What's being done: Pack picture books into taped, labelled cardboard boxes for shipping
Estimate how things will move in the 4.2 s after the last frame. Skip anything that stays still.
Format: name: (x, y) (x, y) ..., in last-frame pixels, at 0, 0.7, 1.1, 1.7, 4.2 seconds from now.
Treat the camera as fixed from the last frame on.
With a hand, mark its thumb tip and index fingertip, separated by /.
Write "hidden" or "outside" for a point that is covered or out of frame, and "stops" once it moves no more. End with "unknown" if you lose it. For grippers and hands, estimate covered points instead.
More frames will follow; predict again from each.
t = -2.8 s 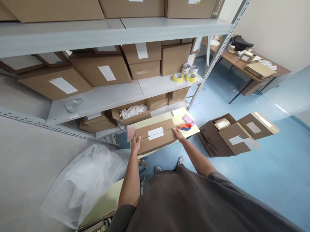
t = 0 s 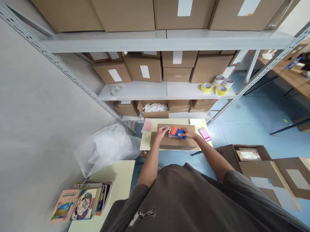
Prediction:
orange and blue tape dispenser: (178, 133) (179, 132) (175, 132) (175, 132) (201, 141)
left hand: (169, 127)/(170, 129) (161, 127)/(160, 130) (153, 129)/(152, 132) (159, 133)/(157, 133) (155, 130)/(154, 131)
right hand: (178, 135)/(181, 134) (178, 134)/(183, 134) (174, 134)/(179, 133) (171, 133)/(178, 133) (198, 144)/(201, 144)

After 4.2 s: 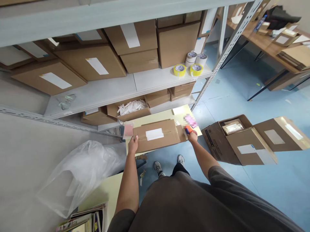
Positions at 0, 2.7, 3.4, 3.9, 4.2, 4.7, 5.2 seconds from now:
brown cardboard shipping box: (155, 136) (152, 127) (152, 129) (155, 124) (155, 125) (156, 126) (155, 123)
left hand: (136, 136)/(136, 136) (138, 143)/(128, 138) (142, 145)/(137, 134) (148, 142)/(144, 141) (146, 140)/(144, 140) (147, 139)/(144, 139) (149, 141)/(143, 135)
right hand: (187, 134)/(190, 133) (174, 133)/(175, 125) (168, 135)/(168, 119) (165, 121)/(164, 107) (166, 117)/(163, 108) (164, 111)/(164, 110) (164, 116)/(162, 108)

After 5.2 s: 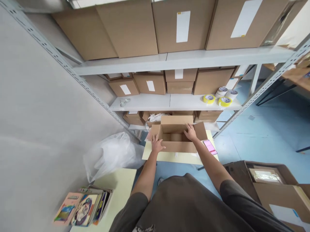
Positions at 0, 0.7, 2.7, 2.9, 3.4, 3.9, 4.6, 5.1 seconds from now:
small pink picture books: (148, 135) (148, 135) (134, 126) (129, 122) (156, 120) (176, 130) (166, 133) (166, 133)
left hand: (166, 149)/(163, 142) (168, 146)/(167, 140) (138, 130)/(138, 128) (134, 127)/(135, 125) unknown
right hand: (185, 131)/(185, 124) (187, 136)/(187, 130) (142, 129)/(144, 128) (139, 126)/(142, 124) (167, 127)/(168, 123) (181, 132)/(183, 129) (194, 133)/(196, 129) (202, 137)/(207, 133)

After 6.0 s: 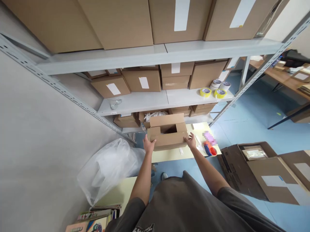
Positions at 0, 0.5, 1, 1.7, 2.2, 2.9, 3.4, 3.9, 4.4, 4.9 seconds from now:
brown cardboard shipping box: (168, 133) (168, 133) (167, 137) (167, 134) (168, 133) (169, 136) (170, 138) (172, 138) stops
orange and blue tape dispenser: (210, 150) (210, 150) (210, 150) (210, 150) (210, 145) (212, 140) (180, 131) (178, 133) stops
left hand: (155, 140)/(146, 134) (158, 122)/(155, 116) (156, 133)/(152, 129) stops
right hand: (184, 137)/(190, 133) (184, 137)/(187, 133) (184, 136)/(188, 133) (202, 136)/(204, 129) (213, 146)/(212, 144) (210, 144)/(210, 143) (180, 133)/(183, 133) stops

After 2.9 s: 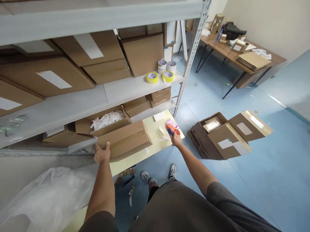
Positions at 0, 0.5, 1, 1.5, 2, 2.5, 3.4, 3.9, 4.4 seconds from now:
orange and blue tape dispenser: (172, 130) (131, 135) (129, 138) stops
right hand: (171, 135)/(172, 133) (128, 139)/(134, 137) (124, 141)/(131, 140) (124, 142)/(132, 139) (125, 142)/(132, 140) (122, 141)/(131, 138) (123, 143)/(132, 139) (121, 143)/(130, 139) (123, 142)/(130, 139)

